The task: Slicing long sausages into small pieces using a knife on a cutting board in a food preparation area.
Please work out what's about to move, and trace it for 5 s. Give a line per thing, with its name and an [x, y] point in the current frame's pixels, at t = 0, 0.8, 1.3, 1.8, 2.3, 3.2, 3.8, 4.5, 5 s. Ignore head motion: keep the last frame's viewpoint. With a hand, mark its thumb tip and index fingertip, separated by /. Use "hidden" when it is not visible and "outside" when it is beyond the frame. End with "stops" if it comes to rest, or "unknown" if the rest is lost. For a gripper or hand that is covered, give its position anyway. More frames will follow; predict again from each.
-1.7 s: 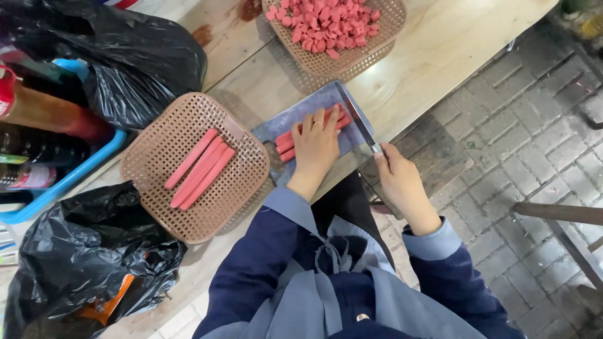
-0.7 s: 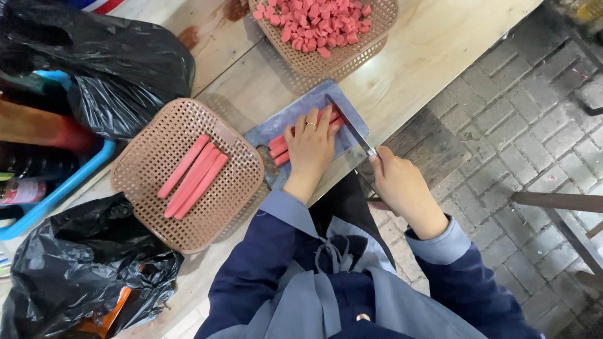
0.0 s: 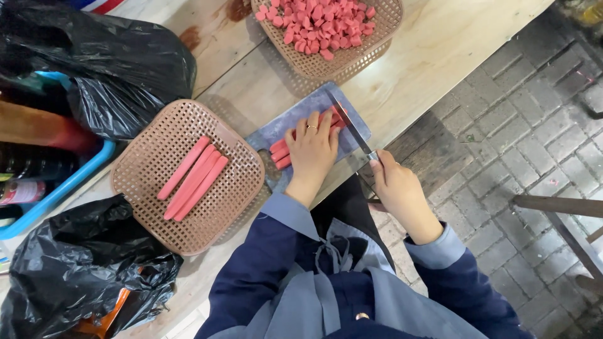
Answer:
kitchen knife: [362, 143] [357, 144] [358, 142] [283, 185] [268, 224] [366, 159] [366, 153] [355, 145] [361, 147]
bunch of long pink sausages: [304, 140] [302, 141] [303, 140] [221, 203] [172, 289] [302, 143] stops
left hand: [337, 128]/[329, 111] [336, 129]/[329, 111] [337, 129]/[327, 113] [243, 179]/[228, 171] [177, 264]/[159, 272] [336, 131]/[327, 114] stops
right hand: [374, 162]/[376, 155] [364, 162]/[371, 159] [370, 161]/[373, 154] [300, 198]/[299, 189] [293, 240]/[289, 230] [370, 180]/[375, 174] [373, 173]/[378, 170] [361, 164]/[368, 165] [367, 166]/[374, 163]

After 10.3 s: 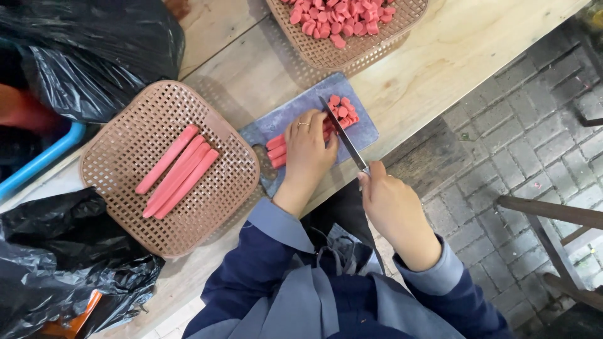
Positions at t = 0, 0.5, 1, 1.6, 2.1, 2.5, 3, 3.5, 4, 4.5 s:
kitchen knife: [354, 153] [349, 143] [353, 155] [344, 146] [351, 155] [348, 159] [351, 152] [349, 162] [343, 151] [346, 159]
right hand: [361, 177]/[372, 174] [355, 164]/[362, 160] [362, 179]/[369, 176] [348, 165]/[357, 162] [361, 177]/[366, 174] [353, 179]/[362, 176] [356, 170]/[361, 168] [357, 184]/[366, 185] [349, 170]/[356, 168] [354, 179]/[361, 177]

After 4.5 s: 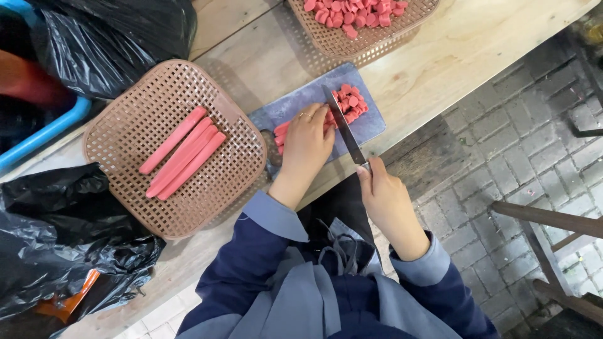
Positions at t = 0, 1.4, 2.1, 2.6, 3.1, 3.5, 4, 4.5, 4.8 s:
kitchen knife: [353, 148] [352, 155] [347, 143] [346, 156] [343, 142] [343, 151] [368, 148] [403, 163] [414, 166]
left hand: [332, 129]/[326, 108] [329, 130]/[324, 110] [329, 128]/[324, 110] [324, 133]/[322, 113] [332, 136]/[321, 112] [323, 136]/[316, 113] [327, 119]/[309, 94] [365, 124]/[349, 74] [373, 109]/[355, 86]
right hand: [361, 167]/[366, 167] [359, 174]/[366, 174] [353, 161]/[358, 159] [351, 178]/[361, 175] [347, 160]/[353, 157] [351, 174]/[357, 171] [370, 174]/[371, 176] [412, 193]/[407, 191] [422, 200]/[415, 197]

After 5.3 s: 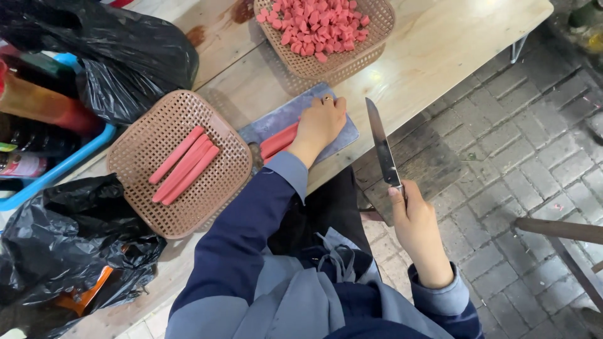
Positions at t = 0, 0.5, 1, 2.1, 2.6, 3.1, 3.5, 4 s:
kitchen knife: [386, 162] [392, 160] [394, 151] [391, 164] [393, 167] [394, 162] stops
handful of pink sausage slices: [327, 106] [326, 95] [322, 47] hidden hidden hidden hidden hidden
few pink sausage slices: hidden hidden [312, 124] [324, 128] [328, 129] [323, 112] [310, 4] hidden
left hand: [342, 111]/[333, 108] [335, 97]/[327, 101] [327, 31]/[324, 47] [328, 137]/[325, 111] [327, 131]/[328, 130] [328, 119]/[328, 114] [314, 5]/[321, 5] [312, 148]/[317, 133]
right hand: [394, 190]/[390, 192] [397, 185]/[394, 188] [399, 179]/[398, 181] [398, 191]/[395, 194] [399, 196]/[397, 197] [402, 189]/[399, 190] stops

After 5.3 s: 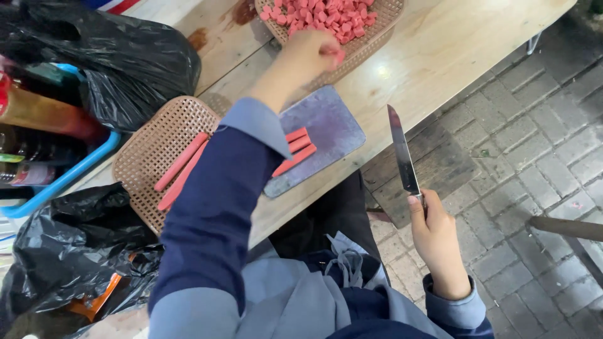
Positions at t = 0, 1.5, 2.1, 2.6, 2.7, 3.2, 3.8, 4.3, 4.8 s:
kitchen knife: [406, 169] [334, 165] [333, 166] [328, 156] [326, 158] [330, 167] [324, 159] [324, 164] [320, 165]
left hand: [335, 62]/[339, 59] [309, 152]/[295, 129] [308, 150]/[297, 130] [308, 151]/[297, 130] [309, 152]/[298, 130] [308, 152]/[298, 130] stops
right hand: [413, 199]/[412, 197] [344, 188]/[351, 183] [340, 188]/[353, 184] [335, 175]/[342, 172] [334, 180]/[343, 175] [337, 191]/[348, 187] [330, 180]/[339, 178] [332, 187]/[341, 186] [322, 186]/[335, 185]

